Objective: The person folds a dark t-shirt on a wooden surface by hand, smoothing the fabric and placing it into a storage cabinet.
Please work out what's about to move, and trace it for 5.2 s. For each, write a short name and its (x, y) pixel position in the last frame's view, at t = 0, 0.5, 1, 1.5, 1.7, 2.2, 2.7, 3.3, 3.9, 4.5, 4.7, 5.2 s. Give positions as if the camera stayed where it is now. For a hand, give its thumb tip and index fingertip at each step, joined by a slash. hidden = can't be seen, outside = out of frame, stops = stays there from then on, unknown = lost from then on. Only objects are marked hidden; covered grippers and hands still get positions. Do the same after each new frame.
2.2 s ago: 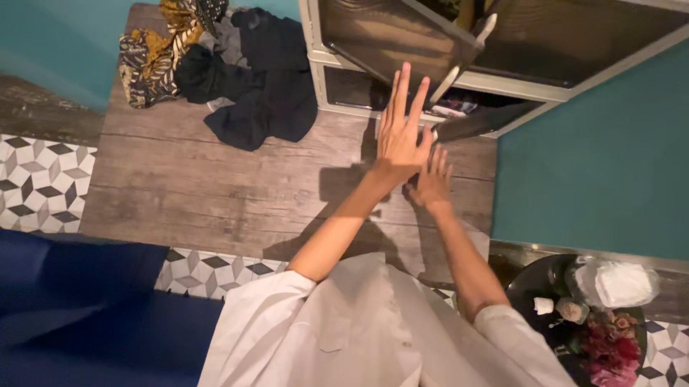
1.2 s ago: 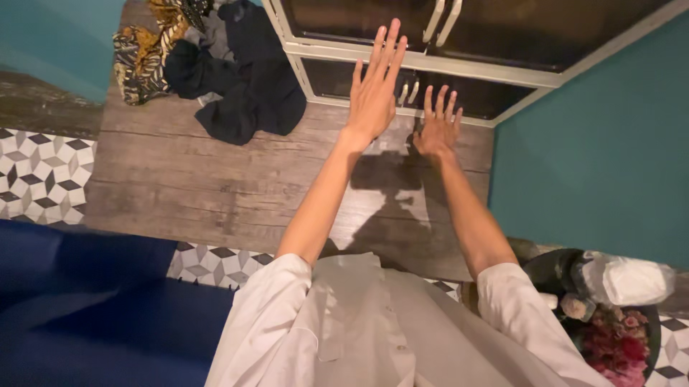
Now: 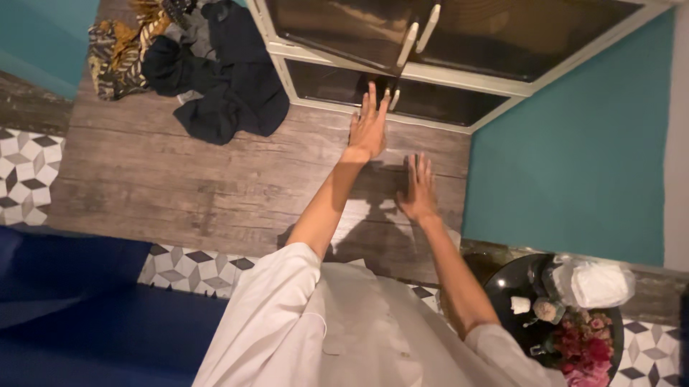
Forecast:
dark navy t-shirt: (239, 95) (239, 95) (239, 95) (239, 95) (239, 95) (239, 95) (238, 116) (232, 146) (260, 159) (254, 175) (248, 175) (236, 172)
left hand: (380, 131)/(388, 90) (304, 187)/(299, 157) (208, 226)/(206, 201) (189, 207)/(184, 182) (191, 182)/(179, 153) (183, 136)/(168, 107) (176, 156)/(177, 136) (165, 204)/(165, 204) (220, 193)/(217, 173) (201, 161)/(187, 142) (223, 131)/(208, 112) (209, 141)/(205, 142)
right hand: (398, 194)/(413, 155) (338, 225)/(350, 193) (253, 224)/(264, 192) (223, 212)/(232, 180) (221, 209)/(230, 175) (219, 211)/(227, 176) (197, 172)/(208, 145) (210, 214)/(224, 220) (243, 180)/(259, 174) (244, 195)/(266, 180) (225, 174)/(241, 147) (199, 163)/(192, 122)

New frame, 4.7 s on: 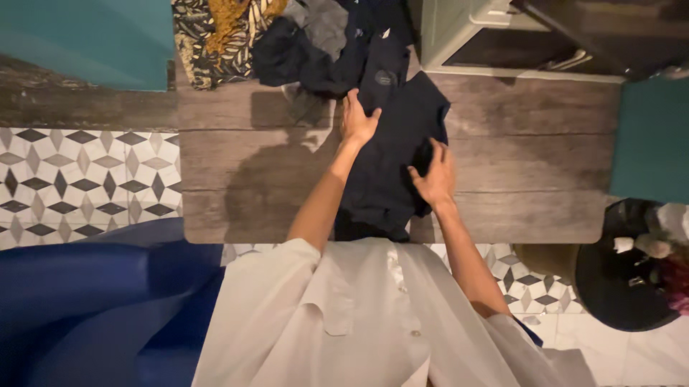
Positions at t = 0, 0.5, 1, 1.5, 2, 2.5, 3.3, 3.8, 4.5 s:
dark navy t-shirt: (396, 156) (388, 154) (399, 162) (414, 197) (420, 183) (433, 148) (382, 194) (370, 121) (379, 120)
left hand: (378, 110)/(356, 88) (364, 125)/(358, 127) (325, 136)/(322, 136) (431, 157)/(448, 110) (398, 146)/(392, 140) (372, 128)/(350, 98) (263, 188)/(253, 195) (285, 61)/(240, 36) (361, 201)/(371, 186)
right hand: (411, 169)/(434, 138) (383, 161)/(377, 114) (443, 128)/(452, 121) (451, 162)/(477, 162) (506, 166)/(510, 146) (562, 101)/(561, 85) (511, 182)/(501, 173) (442, 76)/(477, 47) (400, 202)/(411, 193)

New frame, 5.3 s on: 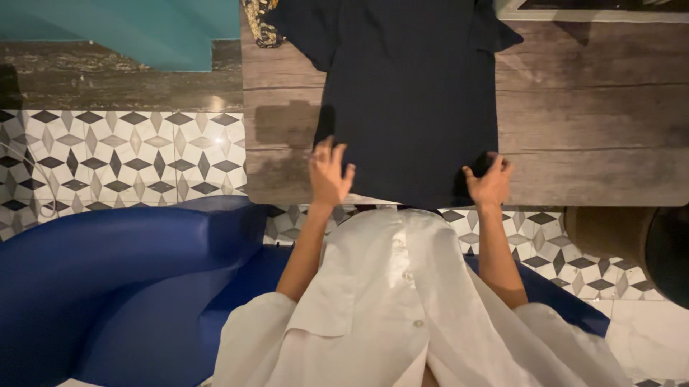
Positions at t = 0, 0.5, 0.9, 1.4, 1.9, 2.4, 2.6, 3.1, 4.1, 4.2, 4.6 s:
dark navy t-shirt: (409, 97) (416, 103) (409, 93) (410, 86) (409, 104) (407, 94) (410, 95) (401, 93) (409, 68) (412, 69) (412, 73)
left hand: (350, 170)/(341, 148) (349, 198)/(340, 197) (350, 126)/(339, 104) (353, 133)/(341, 107) (351, 138)/(340, 111) (346, 130)/(331, 113) (331, 92)/(306, 96) (301, 62)/(297, 62) (367, 60)/(357, 41) (389, 71)/(376, 53) (362, 31)/(335, 11)
right hand: (467, 169)/(492, 158) (491, 185)/(497, 186) (476, 136)/(503, 126) (462, 77)/(496, 49) (538, 39)/(538, 38) (420, 142)/(454, 102) (415, 148)/(448, 109) (415, 147)/(449, 108) stops

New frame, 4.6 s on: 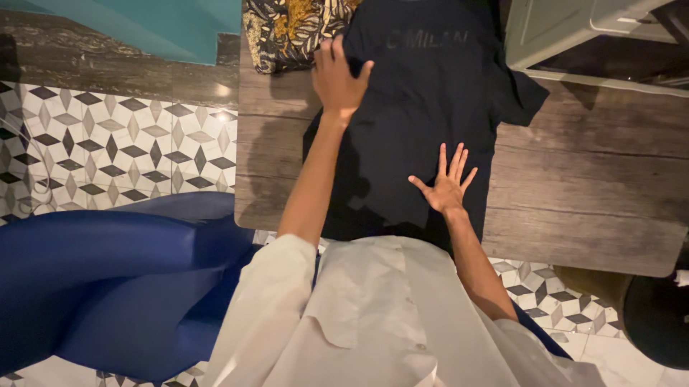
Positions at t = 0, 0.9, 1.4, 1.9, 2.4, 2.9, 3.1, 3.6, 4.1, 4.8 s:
dark navy t-shirt: (415, 118) (400, 125) (392, 116) (369, 105) (371, 103) (391, 124) (390, 124) (407, 122) (407, 122) (399, 115)
black garment with white logo: hidden outside outside outside (392, 1) (374, 6) (374, 6) hidden hidden hidden
left hand: (367, 64)/(340, 39) (339, 42)/(332, 30) (323, 41)/(322, 25) (326, 55)/(325, 43) (319, 43)/(314, 32) (310, 45)/(301, 39) (335, 81)/(312, 56) (344, 195)/(328, 170) (358, 163)/(340, 138) (381, 117)/(373, 88)
right hand: (408, 179)/(446, 144) (441, 43)/(450, 23) (428, 42)/(439, 31) (376, 44)/(373, 3) outside (455, 59)/(474, 27) (451, 83)/(483, 44) (464, 212)/(498, 195) (507, 129)/(533, 120) (529, 74)/(532, 80)

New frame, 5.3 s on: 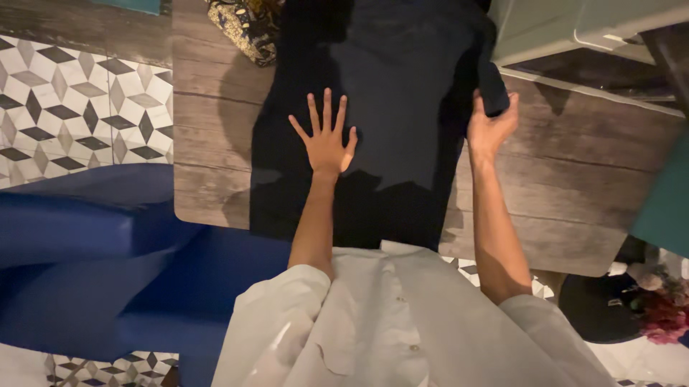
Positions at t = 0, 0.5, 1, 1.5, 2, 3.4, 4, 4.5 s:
dark navy t-shirt: (366, 124) (355, 124) (353, 121) (353, 121) (351, 99) (355, 121) (371, 125) (392, 146)
left hand: (352, 127)/(343, 95) (353, 127)/(343, 97) (354, 129)/(343, 96) (394, 81)/(380, 49) (448, 19)/outside outside (311, 202)/(291, 177) (315, 209)/(293, 218)
right hand: (475, 90)/(493, 95) (402, 79)/(402, 85) (388, 127)/(406, 110) (415, 184)/(436, 161) (415, 179)/(436, 155) (431, 154)/(444, 142) (436, 210)/(467, 198) (392, 220)/(420, 179)

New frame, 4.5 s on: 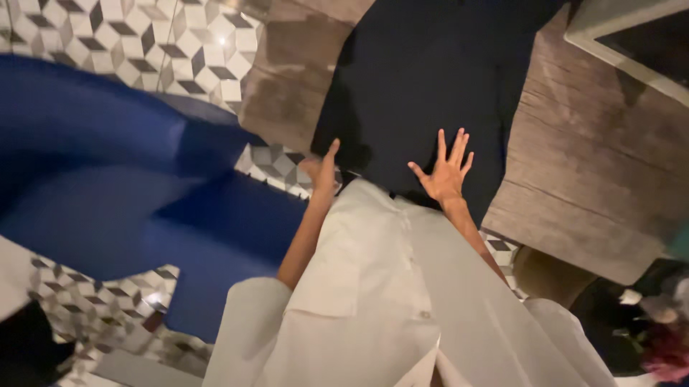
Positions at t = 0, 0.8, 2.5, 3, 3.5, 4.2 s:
dark navy t-shirt: (425, 91) (450, 102) (442, 102) (460, 117) (456, 121) (446, 109)
left hand: (336, 143)/(309, 154) (367, 137)/(325, 147) (349, 168)/(338, 163) (371, 215)/(373, 214) (392, 223)/(388, 217) (406, 162)/(408, 133)
right hand: (407, 166)/(443, 131) (418, 179)/(453, 135) outside outside outside (421, 182)/(446, 148)

